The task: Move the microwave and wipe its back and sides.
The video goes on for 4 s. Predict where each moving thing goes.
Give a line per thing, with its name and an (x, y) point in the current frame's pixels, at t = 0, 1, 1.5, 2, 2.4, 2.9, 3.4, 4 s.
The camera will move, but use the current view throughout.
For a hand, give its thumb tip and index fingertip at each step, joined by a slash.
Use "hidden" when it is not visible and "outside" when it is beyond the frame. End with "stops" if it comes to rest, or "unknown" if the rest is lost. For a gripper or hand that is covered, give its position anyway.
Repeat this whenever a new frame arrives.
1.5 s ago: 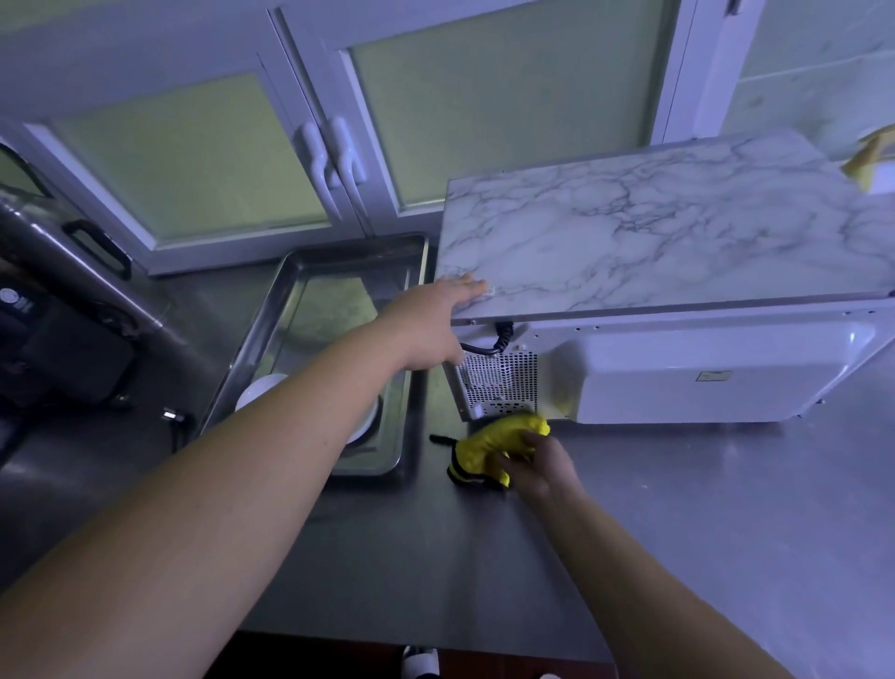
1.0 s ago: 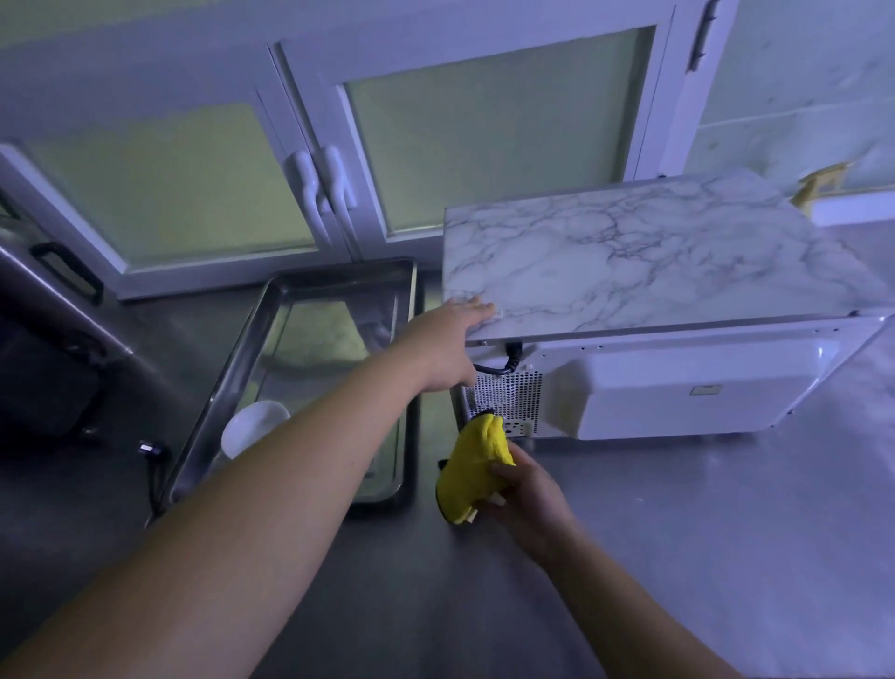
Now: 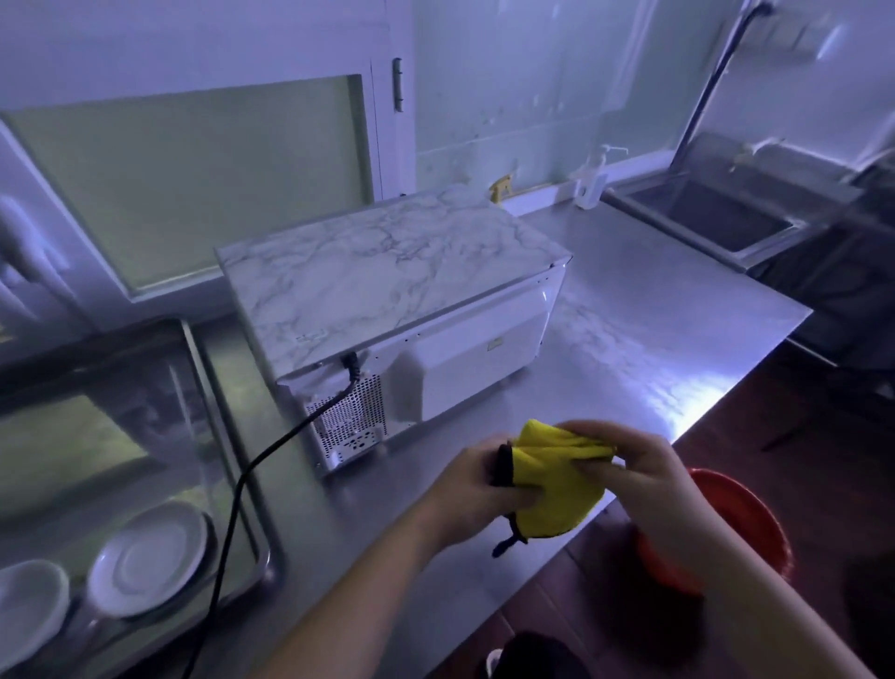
microwave with marble-patterned top: (399, 315) (399, 315) (399, 315) (414, 313) (414, 315) (416, 320) (426, 346) (415, 394)
yellow cloth with black trim: (551, 479) (660, 373) (639, 354) stops
left hand: (529, 498)/(528, 461) (628, 357)/(622, 348) (475, 321)/(443, 347) (419, 295)/(381, 373) (422, 287)/(374, 370) (424, 300)/(389, 332) (338, 309)/(315, 326) (326, 484)/(299, 449)
right hand: (577, 469)/(556, 432) (647, 357)/(637, 346) (550, 222)/(541, 216) (433, 197)/(435, 191) (433, 193)/(435, 191) (477, 209)/(484, 208) (534, 270)/(549, 275) (546, 389)/(557, 357)

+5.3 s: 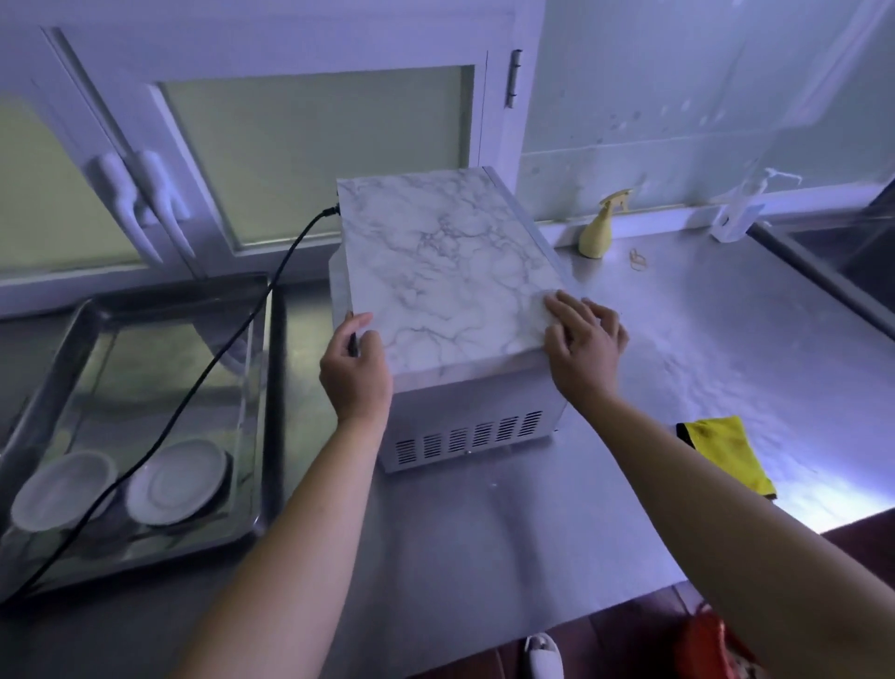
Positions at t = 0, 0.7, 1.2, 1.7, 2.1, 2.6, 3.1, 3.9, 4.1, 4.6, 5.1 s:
yellow cloth with black trim: (727, 451) (722, 463) (721, 448) (586, 452) (557, 523) (628, 507) (579, 340) (635, 426) (637, 377) (555, 410) (596, 399)
left hand: (367, 339)/(374, 316) (559, 497)/(582, 484) (646, 464)/(630, 419) (589, 458)/(583, 438) (587, 447)/(575, 432) (488, 309)/(471, 280) stops
right hand: (557, 325)/(547, 302) (732, 454)/(749, 452) (714, 445)/(707, 430) (608, 475)/(625, 432) (561, 485)/(551, 472) (639, 451)/(626, 464) (537, 354)/(595, 311) (640, 406)/(648, 396) (610, 372)/(648, 353) (540, 394)/(573, 403) (620, 367)/(612, 365)

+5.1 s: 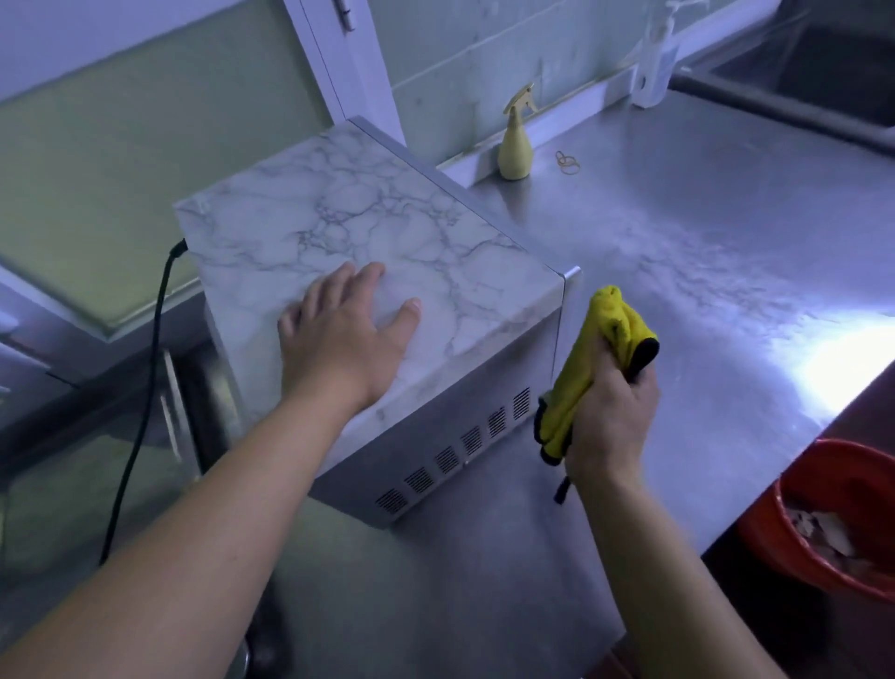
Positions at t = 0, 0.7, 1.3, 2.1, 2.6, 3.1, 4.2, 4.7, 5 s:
yellow cloth with black trim: (590, 367) (521, 432) (450, 425) (518, 384) (549, 370) (494, 437) (504, 451) (346, 465) (461, 464)
left hand: (410, 299)/(376, 262) (411, 295)/(379, 265) (412, 293)/(380, 258) (409, 298)/(379, 261) (394, 296)/(378, 261) (361, 303)/(374, 264) (362, 306)/(380, 270) (367, 302)/(379, 263) (372, 299)/(384, 262)
right hand: (605, 311)/(593, 310) (530, 404)/(511, 403) (414, 421)/(475, 390) (482, 371)/(540, 350) (522, 378)/(575, 335) (467, 426)/(510, 416) (501, 432)/(486, 431) (290, 475)/(353, 411) (444, 455)/(465, 444)

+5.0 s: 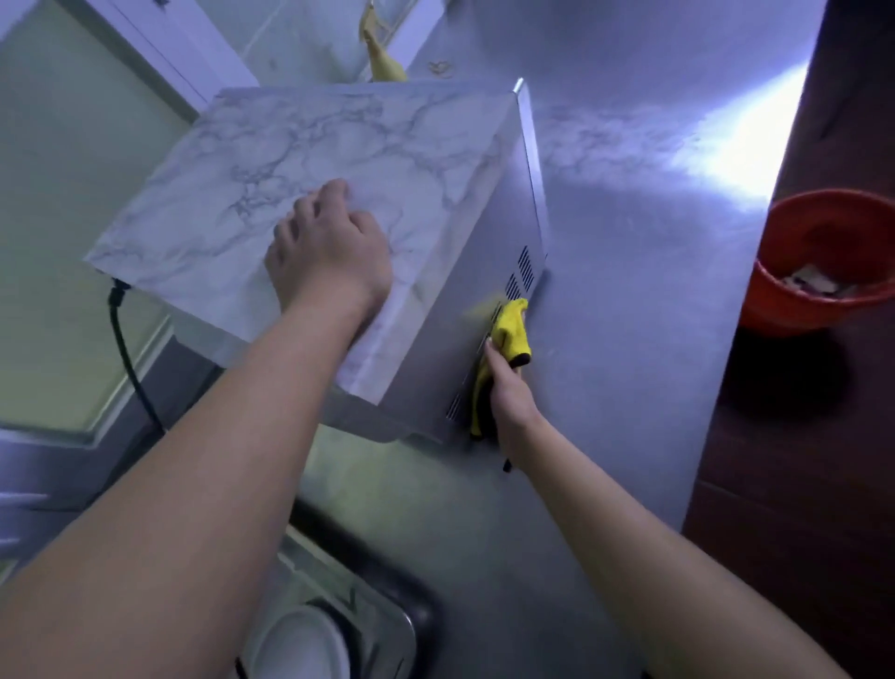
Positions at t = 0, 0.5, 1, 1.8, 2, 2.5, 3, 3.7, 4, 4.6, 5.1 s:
microwave with marble-patterned top: (347, 238) (347, 238) (347, 238) (347, 238) (347, 238) (347, 238) (347, 238) (347, 238) (347, 238) (356, 256) (362, 257)
yellow cloth with black trim: (503, 347) (387, 379) (489, 401) (467, 470) (556, 514) (679, 385) (695, 140) (676, 169) stops
left hand: (344, 212)/(334, 180) (345, 208)/(339, 187) (344, 206)/(337, 191) (344, 210)/(338, 192) (343, 211)/(338, 194) (343, 211)/(338, 189) (341, 227)/(320, 200) (346, 226)/(298, 226) (367, 219)/(311, 219) (391, 224)/(341, 233) (396, 235)/(339, 221)
right hand: (484, 345)/(495, 334) (341, 396)/(401, 314) (482, 367)/(471, 367) (474, 431)/(470, 436) (546, 470)/(527, 478) (671, 327)/(647, 339) (655, 119)/(655, 156) (598, 83)/(631, 134) (385, 48)/(388, 63) (197, 123)/(209, 112) (189, 134)/(207, 127)

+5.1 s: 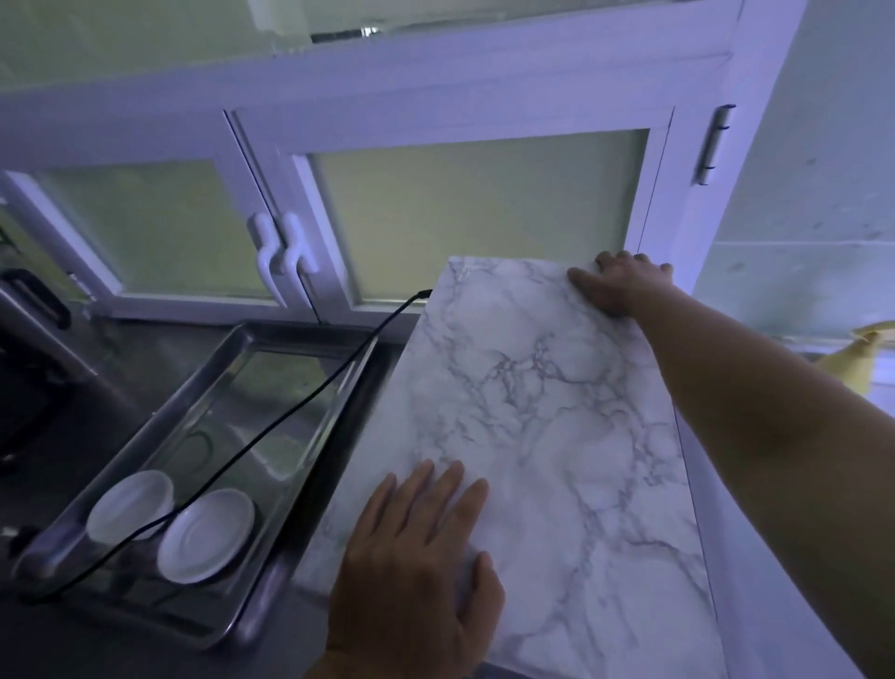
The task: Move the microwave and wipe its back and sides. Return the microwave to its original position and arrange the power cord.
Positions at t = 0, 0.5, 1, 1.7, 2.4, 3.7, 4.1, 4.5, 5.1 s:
microwave with marble-patterned top: (531, 469) (516, 483) (539, 538) (538, 573) (552, 573) (521, 427) (499, 416) stops
left hand: (481, 564)/(483, 487) (397, 527)/(429, 475) (323, 506)/(380, 454) (321, 416)/(343, 369) (243, 643)/(240, 564) (312, 465)/(316, 457) outside outside outside
right hand: (575, 270)/(605, 267) (652, 308)/(704, 307) (751, 408)/(844, 422) (852, 660)/outside outside/(559, 643) (520, 626)/(534, 571) outside outside outside

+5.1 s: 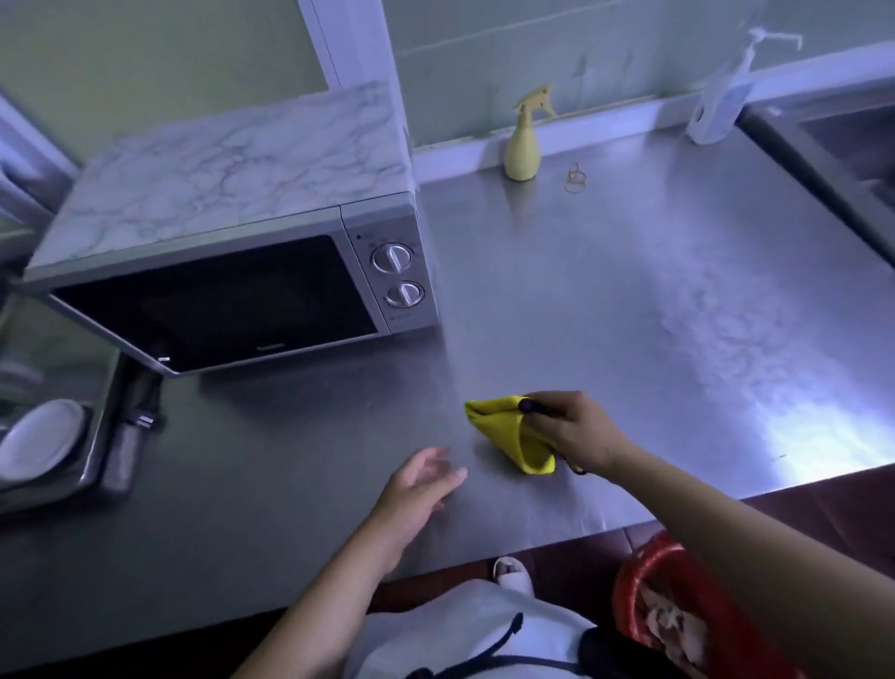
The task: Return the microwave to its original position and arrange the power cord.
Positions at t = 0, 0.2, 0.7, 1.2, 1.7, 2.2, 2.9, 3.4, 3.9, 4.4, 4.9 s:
yellow cloth with black trim: (515, 431) (521, 434) (449, 437) (345, 485) (375, 480) (364, 483) (367, 486) (314, 495) (243, 414) (151, 496) (307, 491)
left hand: (466, 468)/(456, 452) (498, 410)/(504, 411) (392, 427)/(395, 398) (286, 467)/(288, 442) (308, 538)/(305, 494) (310, 517)/(309, 515) (285, 545)/(308, 510) (254, 424)/(269, 412) (176, 367)/(178, 361) (69, 415)/(86, 404) (279, 375)/(276, 374)
right hand: (529, 416)/(518, 416) (519, 410)/(517, 424) (517, 400)/(506, 390) (408, 449)/(399, 445) (403, 533)/(424, 490) (420, 514)/(423, 517) (405, 533)/(412, 535) (384, 431)/(400, 431) (359, 364)/(350, 356) (280, 449)/(258, 443) (373, 398)/(375, 389)

